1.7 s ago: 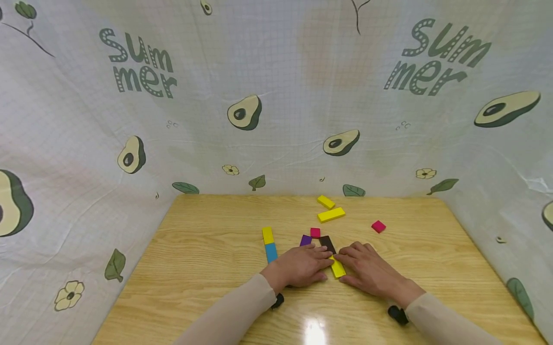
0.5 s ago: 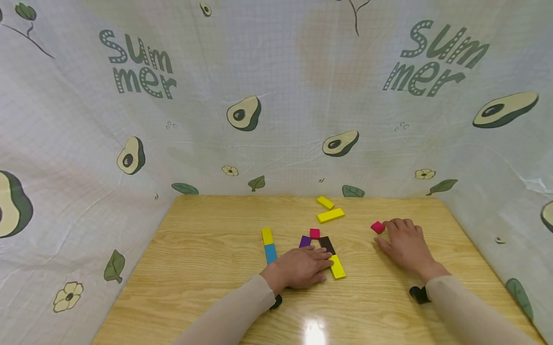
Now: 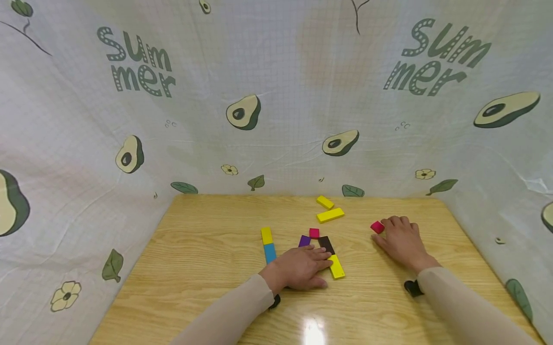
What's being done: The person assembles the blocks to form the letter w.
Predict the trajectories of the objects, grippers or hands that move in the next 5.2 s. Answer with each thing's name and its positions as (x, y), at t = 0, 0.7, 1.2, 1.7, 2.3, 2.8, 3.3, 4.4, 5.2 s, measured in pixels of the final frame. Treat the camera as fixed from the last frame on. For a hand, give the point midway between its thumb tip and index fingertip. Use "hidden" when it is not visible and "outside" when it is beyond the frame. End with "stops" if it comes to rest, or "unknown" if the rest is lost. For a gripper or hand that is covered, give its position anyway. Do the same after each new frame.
pink square block: (378, 227) (377, 227) (378, 229) (372, 247) (359, 272) (355, 282) stops
right hand: (384, 233) (385, 231) (388, 234) (380, 251) (366, 276) (359, 286) (357, 287) (357, 285) (352, 251)

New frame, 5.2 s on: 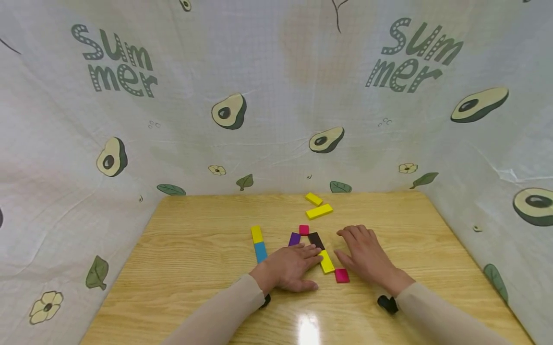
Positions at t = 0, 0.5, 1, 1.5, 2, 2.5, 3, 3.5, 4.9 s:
long yellow block: (319, 211) (319, 211) (319, 211) (313, 213) (314, 213) (324, 215) (323, 213) (325, 213) (347, 233)
right hand: (340, 246) (335, 229) (326, 216) (311, 218) (314, 220) (324, 221) (328, 215) (330, 217) (351, 237)

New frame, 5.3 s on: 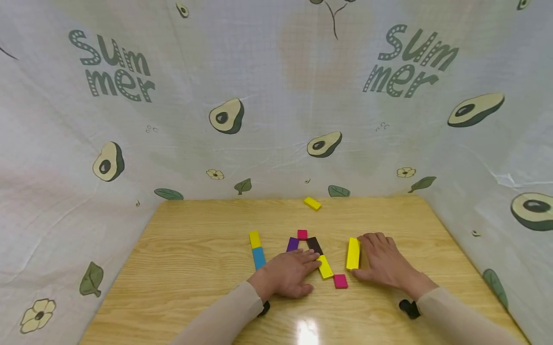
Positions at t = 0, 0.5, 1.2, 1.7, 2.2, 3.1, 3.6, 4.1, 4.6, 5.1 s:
short yellow block: (313, 203) (313, 203) (313, 203) (313, 203) (313, 203) (313, 203) (313, 203) (313, 203) (311, 203) (319, 213)
right hand: (358, 257) (357, 264) (356, 265) (355, 264) (355, 264) (350, 239) (334, 222) (318, 214) (318, 218) (327, 227)

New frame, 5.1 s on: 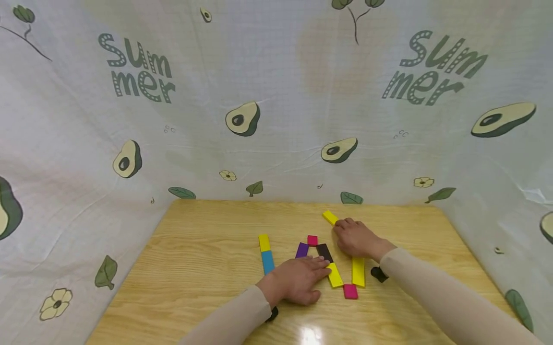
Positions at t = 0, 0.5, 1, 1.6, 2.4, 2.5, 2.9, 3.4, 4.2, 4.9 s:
short yellow block: (332, 218) (334, 220) (338, 226) (341, 228) (359, 237) (359, 238) (360, 242) stops
right hand: (339, 234) (343, 234) (346, 231) (346, 231) (363, 241) (364, 241) stops

